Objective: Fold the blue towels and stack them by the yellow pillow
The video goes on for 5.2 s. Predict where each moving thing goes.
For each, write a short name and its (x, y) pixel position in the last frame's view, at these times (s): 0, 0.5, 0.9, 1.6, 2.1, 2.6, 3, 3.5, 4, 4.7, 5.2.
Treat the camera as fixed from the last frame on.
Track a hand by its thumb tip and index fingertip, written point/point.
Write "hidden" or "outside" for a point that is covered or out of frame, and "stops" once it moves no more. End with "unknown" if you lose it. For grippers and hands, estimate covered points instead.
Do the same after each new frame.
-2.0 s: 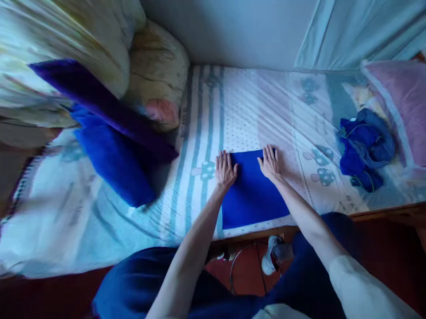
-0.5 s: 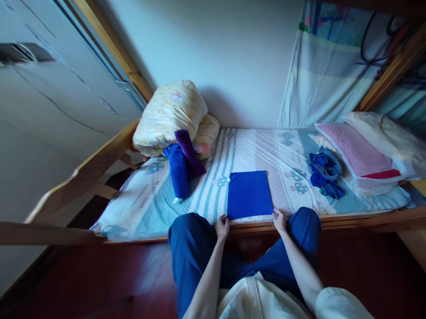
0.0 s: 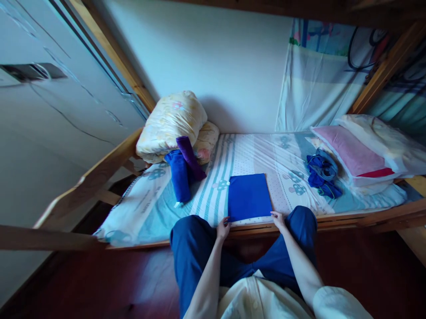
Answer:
left hand: (229, 223)/(229, 217) (226, 227)/(228, 222) (226, 220)/(228, 218) (226, 212)/(226, 213) (225, 217)/(226, 220) (225, 217)/(225, 220) (225, 217)/(225, 220) (226, 217)/(224, 222) (222, 217)/(221, 218) (232, 224)/(236, 213) (235, 220)/(235, 215)
right hand: (272, 214)/(268, 213) (270, 220)/(269, 216) (272, 216)/(270, 215) (269, 209)/(270, 209) (269, 212)/(272, 217) (269, 210)/(271, 216) (268, 209)/(270, 216) (269, 211)/(270, 214) (274, 208)/(274, 206) (266, 218)/(262, 212) (263, 215)/(261, 213)

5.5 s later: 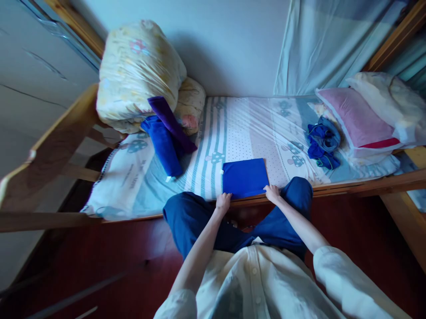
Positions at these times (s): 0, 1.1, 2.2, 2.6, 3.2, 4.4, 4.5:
left hand: (229, 196)/(232, 193) (223, 190)/(222, 190) (221, 190)/(221, 188) (232, 192)/(232, 185) (227, 194)/(233, 185) (223, 188)/(223, 186) (223, 187)/(222, 185)
right hand: (266, 190)/(263, 188) (266, 183)/(271, 187) (268, 183)/(268, 181) (261, 188)/(258, 181) (267, 189)/(258, 182) (266, 182)/(266, 179) (265, 181)/(266, 179)

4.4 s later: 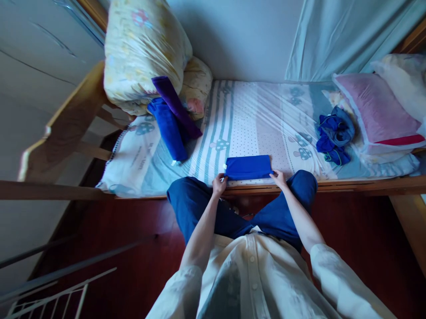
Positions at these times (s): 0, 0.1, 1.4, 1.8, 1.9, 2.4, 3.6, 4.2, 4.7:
right hand: (269, 174)/(269, 171) (269, 172)/(269, 170) (269, 172)/(269, 173) (269, 173)/(269, 173) (269, 173)/(269, 173) (269, 172)/(269, 173) (265, 174)/(260, 169) (270, 182)/(265, 176) (268, 173)/(268, 172)

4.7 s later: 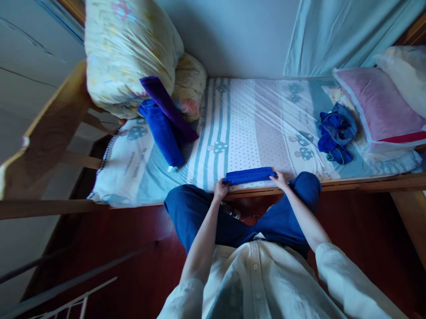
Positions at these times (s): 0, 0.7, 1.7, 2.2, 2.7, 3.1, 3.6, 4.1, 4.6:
royal blue towel: (249, 175) (249, 177) (250, 175) (247, 174) (229, 160) (192, 128) (173, 118) stops
right hand: (269, 175)/(269, 174) (269, 172)/(271, 176) (271, 176)/(273, 175) (247, 171)/(247, 156) unknown

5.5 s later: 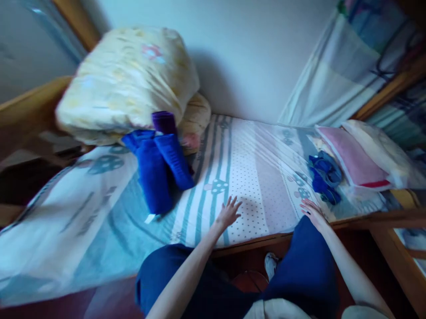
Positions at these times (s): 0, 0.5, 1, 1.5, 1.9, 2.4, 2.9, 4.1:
grey-blue towel: (329, 167) (329, 167) (329, 167) (361, 170) (382, 215) (363, 290) (355, 298) (298, 306)
right hand: (303, 203)/(304, 199) (330, 197)/(331, 193) (330, 185)/(332, 182) (382, 165)/(384, 166) outside outside/(411, 303) outside (420, 310)/(399, 294)

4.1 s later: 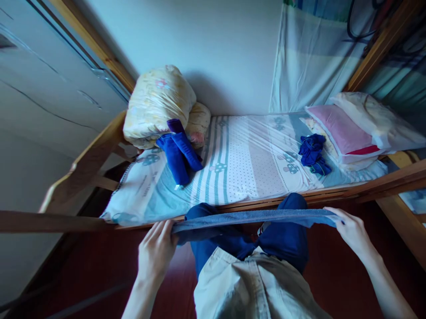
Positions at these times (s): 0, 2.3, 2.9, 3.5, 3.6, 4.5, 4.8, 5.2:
grey-blue towel: (253, 220) (249, 154) (246, 171) (247, 177) (247, 177) (242, 176) stops
right hand: (335, 216)/(322, 208) (311, 148)/(308, 146) (293, 182)/(290, 182) (294, 186)/(291, 189) (293, 186)/(291, 189) (236, 183)/(233, 176) (238, 184)/(233, 178) (263, 177)/(260, 171)

